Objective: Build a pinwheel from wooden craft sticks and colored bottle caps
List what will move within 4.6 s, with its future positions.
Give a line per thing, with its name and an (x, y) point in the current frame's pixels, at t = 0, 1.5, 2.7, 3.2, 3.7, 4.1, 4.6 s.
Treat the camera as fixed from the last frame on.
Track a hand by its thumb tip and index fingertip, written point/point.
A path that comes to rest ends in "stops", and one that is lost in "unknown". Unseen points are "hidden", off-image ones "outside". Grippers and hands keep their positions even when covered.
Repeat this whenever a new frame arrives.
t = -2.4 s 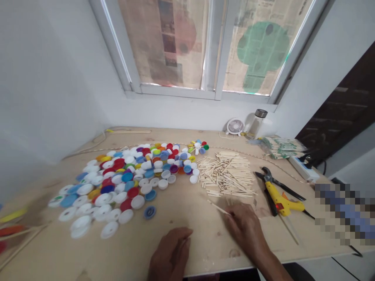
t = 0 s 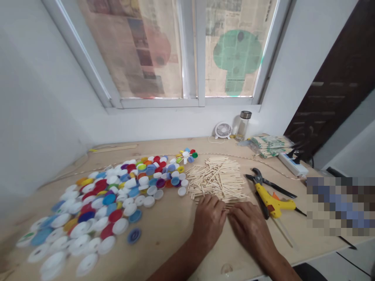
blue bottle cap with printed center: (134, 235) hidden hidden (129, 253) (138, 238) stops
left hand: (223, 208)/(224, 210) (178, 193)/(187, 188) (159, 212)/(167, 205) (124, 259)/(121, 232) (136, 240)/(129, 217) (126, 204)/(123, 209) (135, 199)/(130, 193)

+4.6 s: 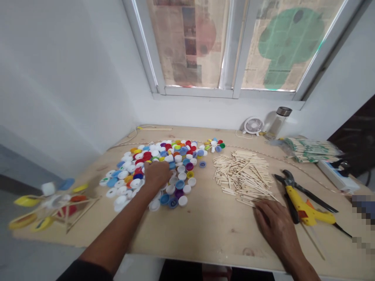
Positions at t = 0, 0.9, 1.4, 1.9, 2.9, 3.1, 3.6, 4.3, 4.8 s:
left hand: (171, 172)/(167, 166) (137, 207)/(138, 210) (146, 212)/(148, 211) (158, 202)/(162, 205) (175, 174)/(177, 176) (192, 168)/(192, 170) (203, 166)/(203, 158) (148, 168)/(152, 168) (157, 169)/(161, 167)

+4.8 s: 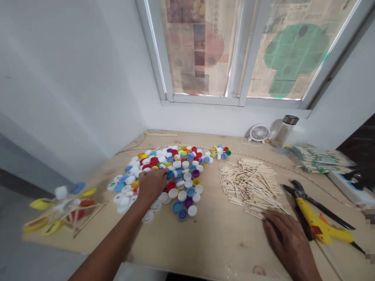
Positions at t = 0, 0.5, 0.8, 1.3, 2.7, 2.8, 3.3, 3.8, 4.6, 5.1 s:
white bottle cap with green logo: (112, 186) (112, 186) (112, 186) (112, 186) (112, 186) hidden hidden hidden hidden (125, 182)
left hand: (164, 175)/(168, 174) (133, 182)/(130, 176) (132, 181)/(129, 176) unknown
right hand: (266, 226)/(265, 217) (266, 226)/(265, 217) (266, 226)/(266, 217) (266, 225)/(265, 217) (261, 260)/(257, 247) (256, 260)/(251, 247) (251, 255)/(248, 245) stops

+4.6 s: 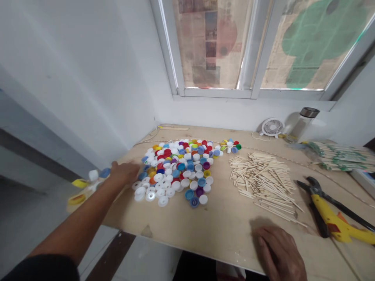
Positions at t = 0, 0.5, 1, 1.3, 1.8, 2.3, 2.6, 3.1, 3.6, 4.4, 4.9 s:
white bottle cap with green logo: hidden (143, 169) (207, 211) (202, 200) (199, 208) (205, 204) (204, 204) (221, 223) (223, 228) (218, 226) (223, 221)
left hand: (145, 168)/(144, 161) (143, 174)/(142, 168) (212, 218)/(212, 209) (206, 204)/(206, 197) (201, 214)/(201, 204) (205, 211)/(207, 199) (205, 210)/(207, 198) (222, 234)/(223, 218) (223, 237)/(226, 221) (221, 236)/(220, 221) (222, 229)/(224, 215)
right hand: (261, 246)/(257, 237) (261, 244)/(256, 235) (261, 244)/(257, 236) (260, 244)/(256, 235) (254, 239)/(249, 228) (213, 201)/(207, 193) (213, 200)/(207, 192) (229, 232)/(223, 217) (233, 237)/(228, 223) (224, 237)/(219, 220) (230, 233)/(223, 220)

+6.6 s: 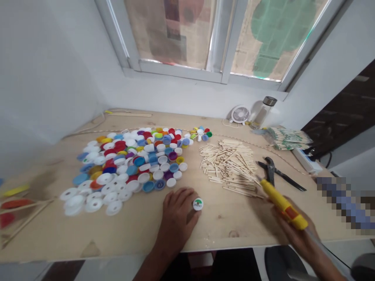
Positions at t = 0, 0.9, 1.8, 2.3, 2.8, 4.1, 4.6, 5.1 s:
yellow hot glue gun: (284, 205) (223, 226) (221, 226) (220, 227) (220, 228) hidden (258, 226) (249, 230)
left hand: (194, 210)/(200, 198) (195, 209)/(199, 201) (194, 210)/(198, 203) (194, 211)/(198, 204) (194, 211)/(198, 203) (205, 187)/(209, 190) (214, 181)/(216, 186) (197, 198)/(197, 203)
right hand: (278, 210)/(274, 198) (215, 233)/(224, 242) (214, 231)/(221, 238) stops

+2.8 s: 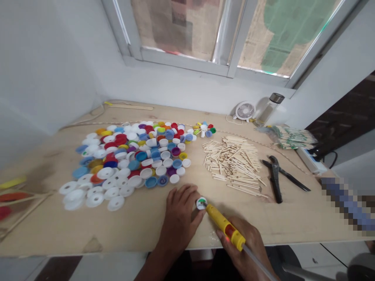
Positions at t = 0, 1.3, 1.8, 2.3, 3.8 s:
yellow hot glue gun: (226, 226) hidden (270, 226) (259, 230) (230, 241)
short wooden stick: hidden hidden hidden (204, 194) (200, 213)
left hand: (198, 209)/(202, 201) (210, 185)/(214, 188) (218, 179)/(220, 184) (203, 196)/(203, 201) (204, 212)/(200, 216)

